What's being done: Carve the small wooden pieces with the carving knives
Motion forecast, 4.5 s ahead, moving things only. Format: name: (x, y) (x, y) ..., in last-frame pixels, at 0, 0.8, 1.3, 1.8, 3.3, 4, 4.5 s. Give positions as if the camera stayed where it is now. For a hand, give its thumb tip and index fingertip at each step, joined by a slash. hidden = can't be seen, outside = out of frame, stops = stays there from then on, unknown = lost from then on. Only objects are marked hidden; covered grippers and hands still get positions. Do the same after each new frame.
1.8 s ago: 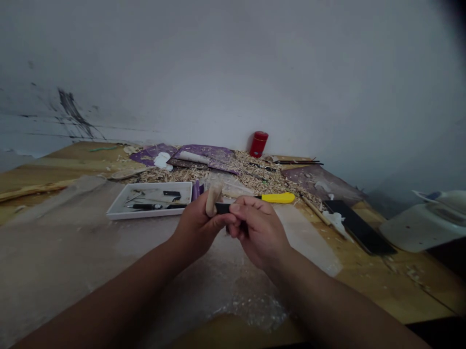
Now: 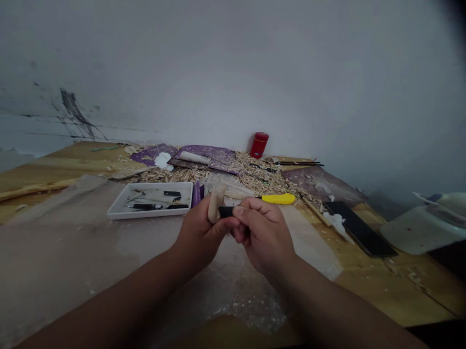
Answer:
left hand: (240, 218)/(228, 217) (244, 218)/(235, 228) (243, 214)/(234, 231) (240, 217)/(232, 228) (242, 213)/(232, 226) (237, 214)/(230, 223) (240, 213)/(231, 223)

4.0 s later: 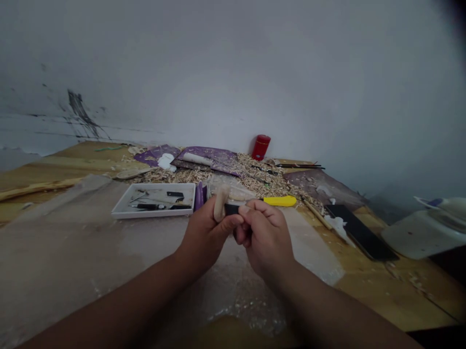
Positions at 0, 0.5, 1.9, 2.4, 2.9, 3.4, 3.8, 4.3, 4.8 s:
right hand: (240, 207)/(245, 227) (242, 208)/(245, 230) (241, 206)/(247, 225) (241, 205)/(246, 223) (240, 208)/(242, 226) (243, 209)/(245, 232) (245, 210)/(246, 232) (245, 209)/(245, 233) (250, 205)/(245, 227)

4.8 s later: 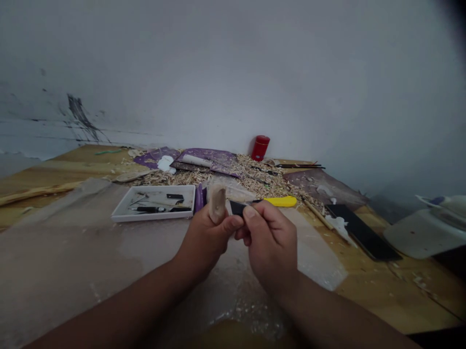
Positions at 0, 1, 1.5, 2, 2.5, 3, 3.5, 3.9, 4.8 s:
small carved wooden spoon: (216, 207) (220, 207) (219, 209) (220, 210) (219, 211) (219, 211) (219, 210) (216, 207) (220, 193)
left hand: (243, 216)/(231, 231) (243, 216)/(238, 221) (245, 217)/(235, 229) (245, 216)/(235, 229) (245, 213)/(237, 233) (243, 212)/(237, 239) (244, 212)/(234, 236) (244, 214)/(234, 232) (231, 206)/(230, 201)
right hand: (249, 207)/(244, 230) (238, 209)/(244, 236) (238, 210)/(242, 237) (240, 210)/(243, 239) (242, 210)/(243, 238) (241, 209)/(242, 235) (243, 208)/(241, 234) (243, 207)/(241, 233) (242, 201)/(245, 224)

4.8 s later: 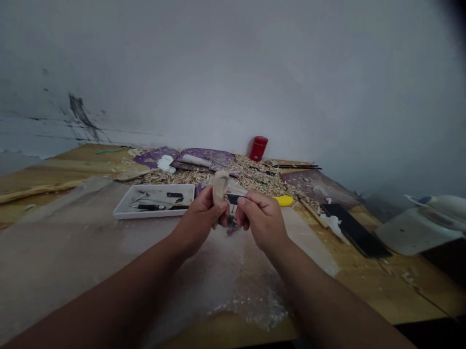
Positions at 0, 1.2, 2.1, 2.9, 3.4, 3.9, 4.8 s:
small carved wooden spoon: (218, 191) (225, 200) (212, 193) (198, 189) (195, 202) (194, 206) (193, 206)
small black carving blade: (233, 199) (243, 185) (231, 190) (231, 198) (231, 199) (231, 202) (233, 205)
left hand: (228, 204)/(228, 199) (233, 202)/(239, 205) (222, 199)/(223, 185) (211, 195)/(212, 184) (226, 203)/(226, 190) (215, 197)/(222, 194) (214, 201)/(223, 199)
right hand: (239, 199)/(241, 221) (250, 189)/(241, 198) (236, 194)/(227, 199) (237, 198)/(232, 206) (237, 200)/(231, 204) (237, 200)/(236, 215) (238, 201)/(239, 216)

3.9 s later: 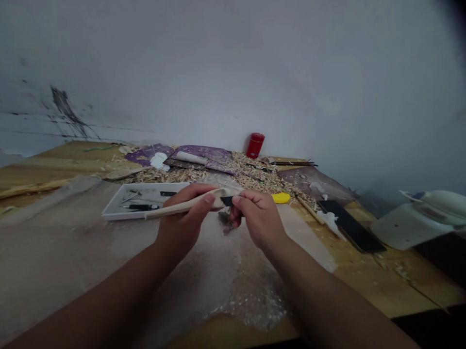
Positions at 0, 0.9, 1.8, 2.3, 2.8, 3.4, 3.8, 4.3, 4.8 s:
small carved wooden spoon: (188, 206) (187, 206) (188, 209) hidden hidden (187, 208) (193, 213) (192, 214) (190, 208)

